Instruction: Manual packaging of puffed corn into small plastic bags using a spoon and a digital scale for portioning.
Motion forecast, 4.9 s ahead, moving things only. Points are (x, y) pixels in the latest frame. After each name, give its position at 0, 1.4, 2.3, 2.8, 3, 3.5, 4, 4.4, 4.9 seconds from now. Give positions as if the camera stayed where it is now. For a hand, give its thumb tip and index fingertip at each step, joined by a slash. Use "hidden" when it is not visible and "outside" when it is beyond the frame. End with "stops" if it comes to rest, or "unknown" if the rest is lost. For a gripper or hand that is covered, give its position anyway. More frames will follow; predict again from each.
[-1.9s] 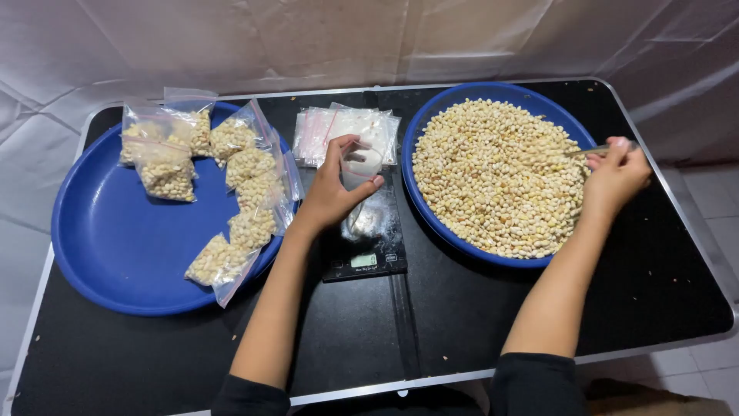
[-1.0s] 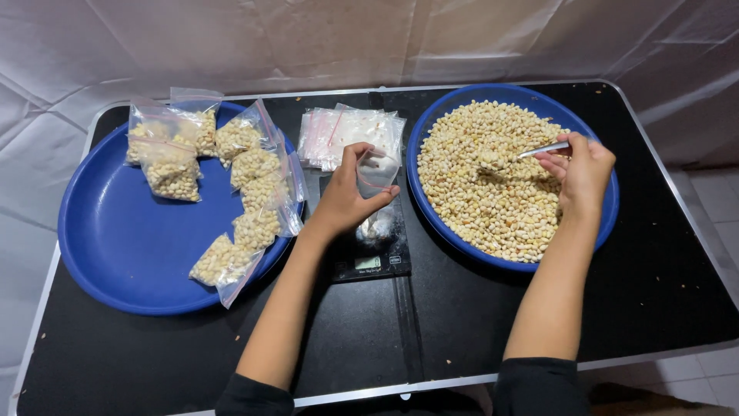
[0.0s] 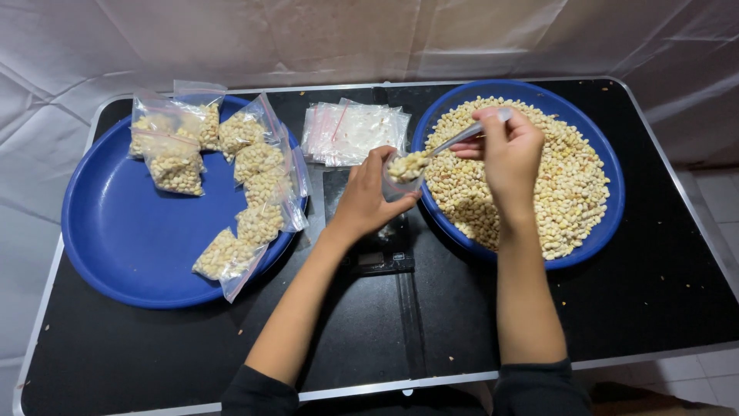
metal spoon: (453, 141) (527, 142) (527, 154) (529, 150) (528, 148) (534, 151) (519, 140) (456, 141) (410, 158)
small clear zip bag: (400, 183) (383, 183) (383, 183) (384, 183) (383, 183) (384, 183) (388, 183) (398, 185) (387, 181)
right hand: (487, 115)/(475, 120) (563, 127)/(553, 128) (559, 141)/(551, 144) (568, 138)/(561, 139) (570, 134)/(563, 136) (577, 139)/(565, 137) (557, 124)/(549, 124) (492, 117)/(487, 119) (420, 154)/(414, 150)

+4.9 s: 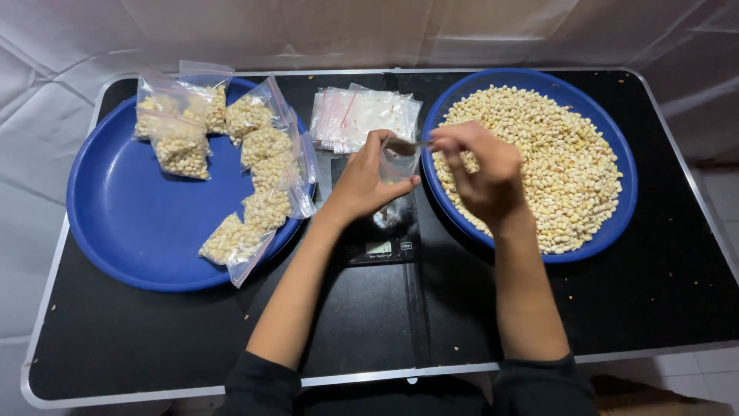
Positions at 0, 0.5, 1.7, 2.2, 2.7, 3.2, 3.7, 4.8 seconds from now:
metal spoon: (425, 144) (593, 139) (563, 134) (553, 122) (461, 127) (469, 126) (457, 175) (429, 177)
left hand: (419, 185)/(398, 141) (406, 181)/(386, 140) (410, 190)/(385, 132) (411, 188)/(387, 133) (410, 191)/(391, 137) (406, 185)/(389, 138) stops
right hand: (435, 141)/(429, 136) (648, 110)/(629, 119) (613, 127)/(602, 126) (607, 108)/(595, 112) (509, 105)/(497, 109) (511, 117)/(496, 123) (477, 136)/(467, 151) (438, 143)/(434, 156)

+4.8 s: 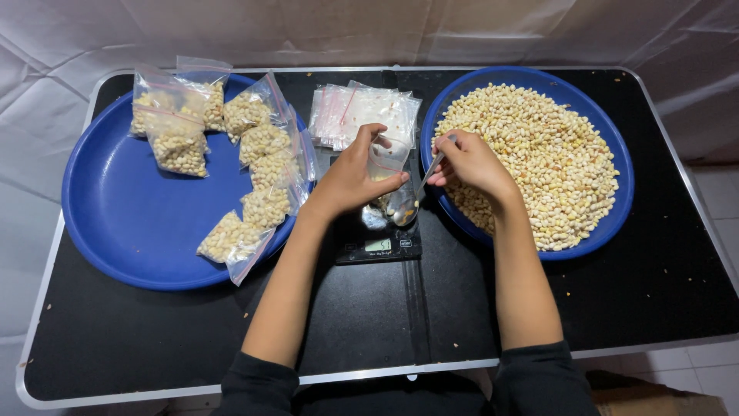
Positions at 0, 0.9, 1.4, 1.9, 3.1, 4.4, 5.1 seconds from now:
metal spoon: (428, 174) (493, 122) (475, 118) (577, 145) (548, 141) (398, 150) (583, 116)
right hand: (437, 140)/(433, 153) (550, 96)/(535, 98) (533, 116)/(510, 116) (628, 120)/(611, 125) (600, 124)/(582, 129) (400, 156)/(393, 155) (619, 105)/(604, 103)

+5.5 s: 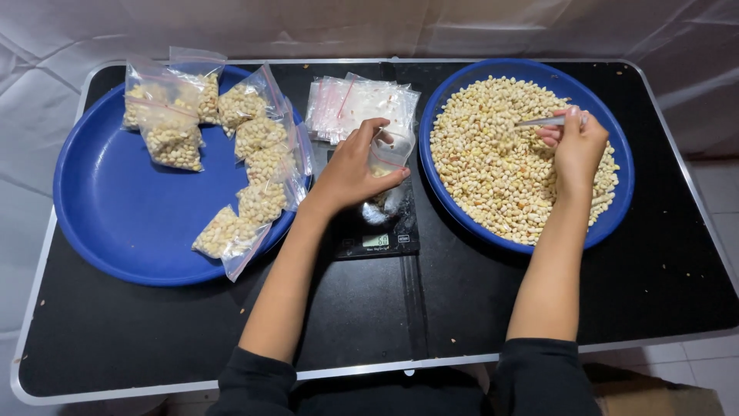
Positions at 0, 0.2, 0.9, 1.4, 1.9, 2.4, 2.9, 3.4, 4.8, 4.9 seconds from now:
metal spoon: (537, 122) (532, 131) (536, 130) (543, 120) (453, 124) (398, 164) (482, 127) (554, 139) (540, 135) (541, 132)
right hand: (576, 107)/(553, 114) (570, 113)/(547, 122) (582, 118)/(565, 122) (592, 102)/(573, 109) (497, 99)/(482, 106) (401, 174)/(390, 166) (500, 135)/(493, 123) (588, 101)/(580, 120) (591, 108)/(563, 123) (592, 105)/(566, 118)

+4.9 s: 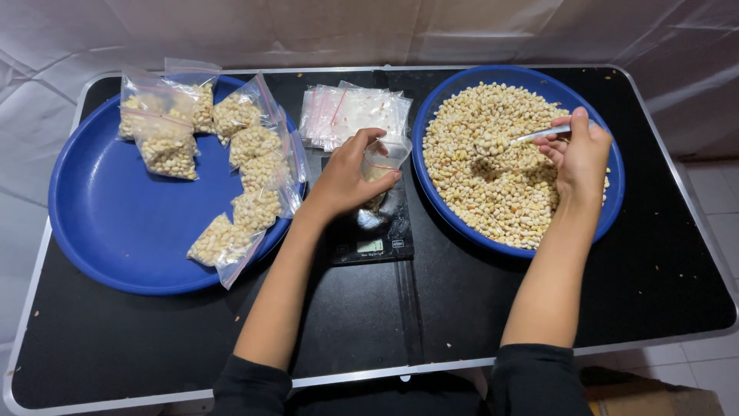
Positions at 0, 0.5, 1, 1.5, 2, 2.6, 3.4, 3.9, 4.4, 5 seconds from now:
metal spoon: (530, 136) (482, 120) (419, 148) (553, 110) (557, 110) (559, 114) (574, 115) (574, 118) (566, 128) (515, 129)
small clear zip bag: (381, 168) (386, 167) (380, 178) (372, 180) (380, 165) (383, 170) (379, 182) stops
left hand: (398, 176)/(385, 137) (402, 177)/(388, 138) (382, 161)/(386, 139) (368, 147)/(371, 152) (362, 121)/(369, 133) (363, 127)/(369, 138) (361, 135)/(367, 146) stops
right hand: (579, 110)/(554, 123) (533, 88)/(506, 102) (420, 149)/(411, 145) (596, 90)/(577, 94) (600, 83)/(577, 94) (602, 81)/(579, 95) (628, 84)/(599, 99) (626, 87)/(600, 101) (616, 93)/(590, 108) (550, 97)/(533, 111)

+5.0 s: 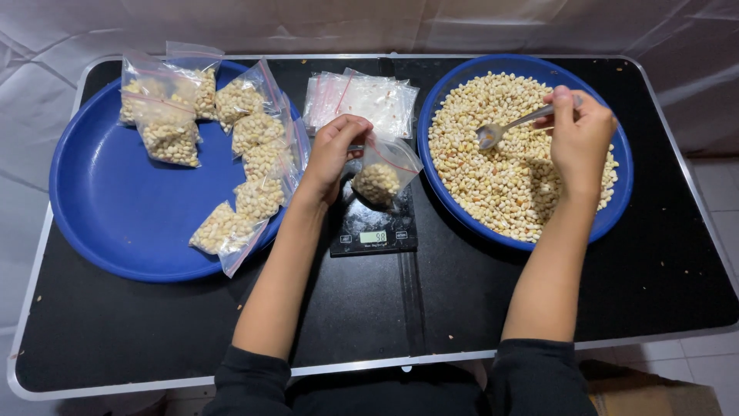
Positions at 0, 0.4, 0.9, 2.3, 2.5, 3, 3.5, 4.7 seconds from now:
metal spoon: (523, 120) (533, 125) (532, 112) (452, 130) (443, 139) (562, 113) (527, 123) (555, 112)
right hand: (561, 87)/(543, 102) (583, 95)/(557, 111) (590, 77)/(560, 95) (479, 113)/(470, 123) (456, 127)/(447, 131) (618, 76)/(592, 94) (555, 91)/(536, 112) (630, 69)/(589, 93)

